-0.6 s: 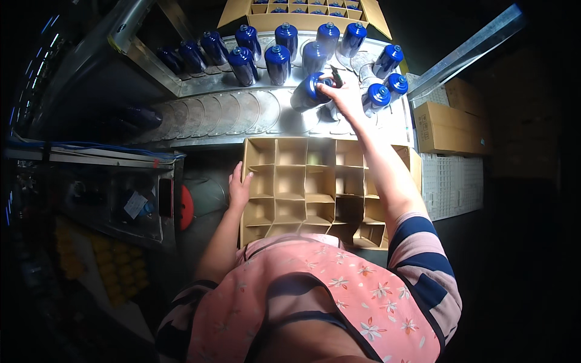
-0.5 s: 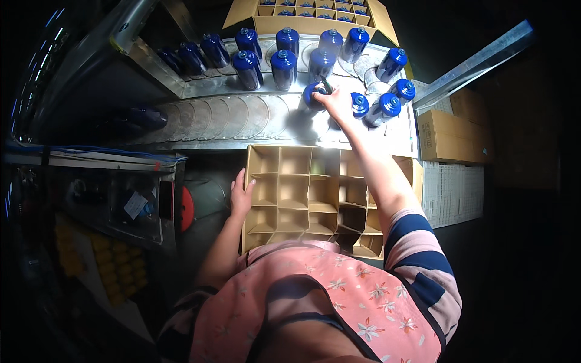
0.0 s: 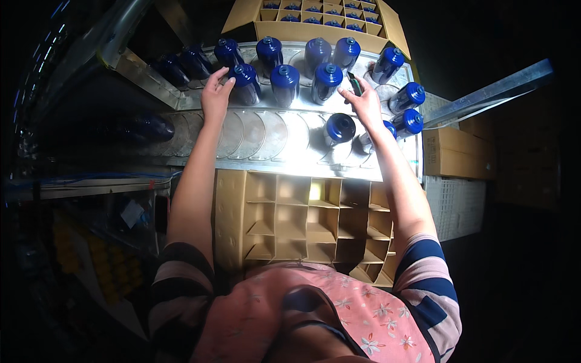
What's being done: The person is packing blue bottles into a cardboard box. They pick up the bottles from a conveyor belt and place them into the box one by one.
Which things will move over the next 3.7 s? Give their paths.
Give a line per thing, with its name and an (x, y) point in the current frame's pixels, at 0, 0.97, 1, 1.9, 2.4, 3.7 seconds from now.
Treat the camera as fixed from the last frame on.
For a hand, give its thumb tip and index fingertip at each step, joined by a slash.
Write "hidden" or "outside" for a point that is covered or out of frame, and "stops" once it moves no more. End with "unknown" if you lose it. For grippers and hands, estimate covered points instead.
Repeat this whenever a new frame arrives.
blue bottle: (284, 85) (292, 96) (294, 98) (329, 99) stops
blue bottle: (326, 83) (336, 98) (340, 102) (367, 104) stops
blue bottle: (317, 55) (317, 55) (317, 55) (317, 55) (207, 51) (329, 243)
left hand: (232, 81)/(228, 70) (287, 97)/(289, 86) (287, 102)/(290, 90) (228, 42)/(214, 31) (208, 51)/(204, 41) (347, 310)/(372, 274)
right hand: (339, 91)/(349, 76) (339, 100)/(344, 95) (344, 104)/(347, 99) (412, 160)/(416, 154) (406, 164)/(407, 160) (348, 252)/(312, 267)

